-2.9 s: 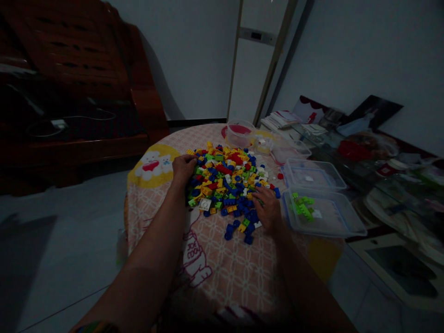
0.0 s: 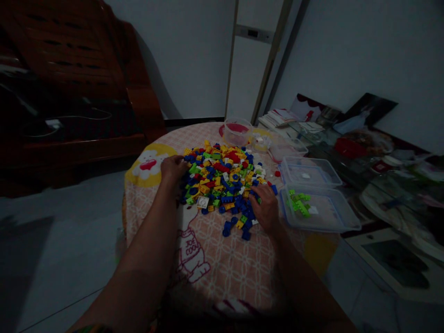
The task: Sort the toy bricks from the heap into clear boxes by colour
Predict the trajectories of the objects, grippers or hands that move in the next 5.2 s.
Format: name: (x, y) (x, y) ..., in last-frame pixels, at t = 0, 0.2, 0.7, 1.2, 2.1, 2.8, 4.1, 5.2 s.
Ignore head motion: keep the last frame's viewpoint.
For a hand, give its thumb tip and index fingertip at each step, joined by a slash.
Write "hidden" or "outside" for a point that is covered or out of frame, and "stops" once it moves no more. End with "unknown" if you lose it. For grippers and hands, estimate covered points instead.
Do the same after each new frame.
yellow toy brick: hidden hidden hidden hidden hidden (232, 176) (300, 166) (300, 177)
right hand: (250, 194)/(246, 189) (239, 204)/(233, 199) (240, 205)/(234, 200) (250, 196)/(241, 191) (219, 187)/(215, 190) (237, 180)/(227, 180) (307, 165)/(303, 157) (258, 173)/(256, 173)

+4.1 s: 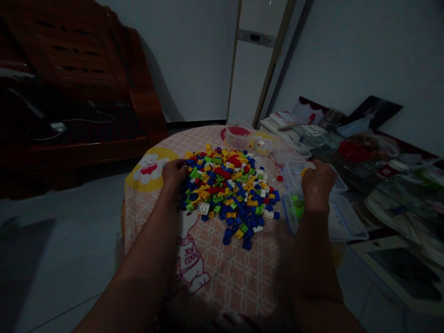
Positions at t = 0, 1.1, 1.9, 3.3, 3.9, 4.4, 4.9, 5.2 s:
yellow toy brick: (304, 171) (304, 182) stops
yellow toy brick: hidden hidden hidden (252, 189) (304, 175) (298, 185) stops
right hand: (311, 170)/(307, 162) (260, 178)/(258, 177) (283, 172)/(280, 167) (256, 189)/(254, 195) (310, 175)/(306, 174) unknown

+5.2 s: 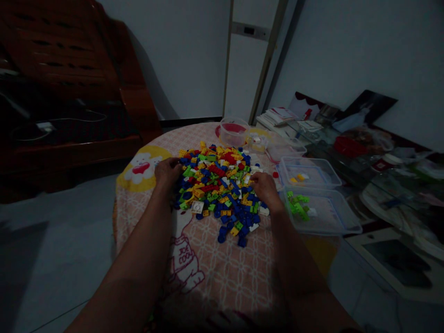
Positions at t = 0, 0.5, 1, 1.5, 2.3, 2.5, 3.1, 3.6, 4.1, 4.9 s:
yellow toy brick: (251, 182) (283, 171) hidden hidden hidden hidden hidden hidden hidden hidden
yellow toy brick: hidden hidden hidden hidden hidden hidden hidden (266, 179) (303, 167) hidden
right hand: (252, 184)/(248, 181) (286, 173)/(278, 167) (271, 170)/(265, 171) (260, 182)/(255, 181) (295, 170)/(293, 164) (279, 176)/(273, 177) (268, 187)/(261, 184) (270, 181)/(264, 178) (300, 170)/(298, 164) (254, 179)/(248, 177)

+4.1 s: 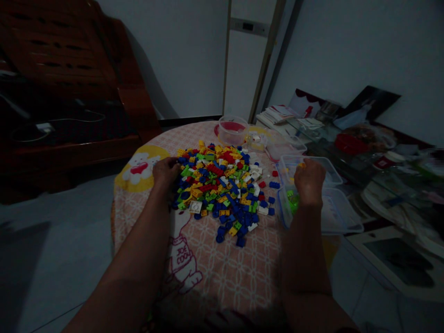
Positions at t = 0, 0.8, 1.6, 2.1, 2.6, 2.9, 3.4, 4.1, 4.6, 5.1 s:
yellow toy brick: hidden hidden hidden hidden hidden hidden (251, 185) (297, 171) hidden hidden
right hand: (300, 168)/(297, 162) (253, 178)/(248, 176) (251, 180)/(249, 180) (276, 169)/(271, 167) (272, 170)/(267, 170) (253, 178)/(250, 181) (253, 182)/(252, 181) (301, 170)/(298, 164) (251, 176)/(247, 177) (241, 183)/(240, 184)

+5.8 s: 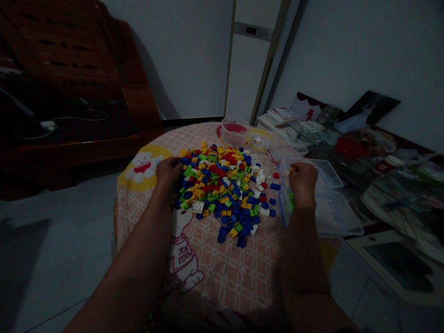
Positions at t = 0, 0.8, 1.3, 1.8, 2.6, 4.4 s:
right hand: (291, 172)/(285, 166) (249, 183)/(245, 186) (248, 188)/(243, 188) (241, 200)/(238, 200) (287, 172)/(282, 171) (289, 173)/(285, 169)

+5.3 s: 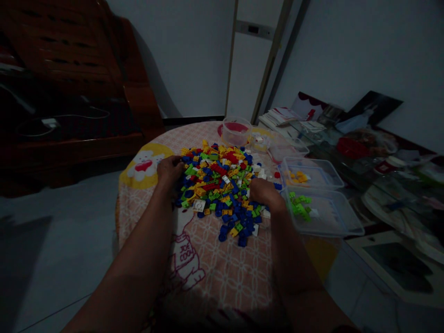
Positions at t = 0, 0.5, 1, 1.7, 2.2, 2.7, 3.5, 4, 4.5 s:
yellow toy brick: hidden hidden hidden hidden (265, 182) (275, 179) (291, 176) (291, 176) hidden
yellow toy brick: (249, 207) (249, 207) (249, 207) (249, 207) (249, 207) (249, 207) (249, 207) (250, 205) (303, 166)
right hand: (252, 199)/(249, 193) (271, 184)/(266, 186) (284, 174)/(279, 174) (246, 205)/(244, 203) (265, 183)/(263, 186) unknown

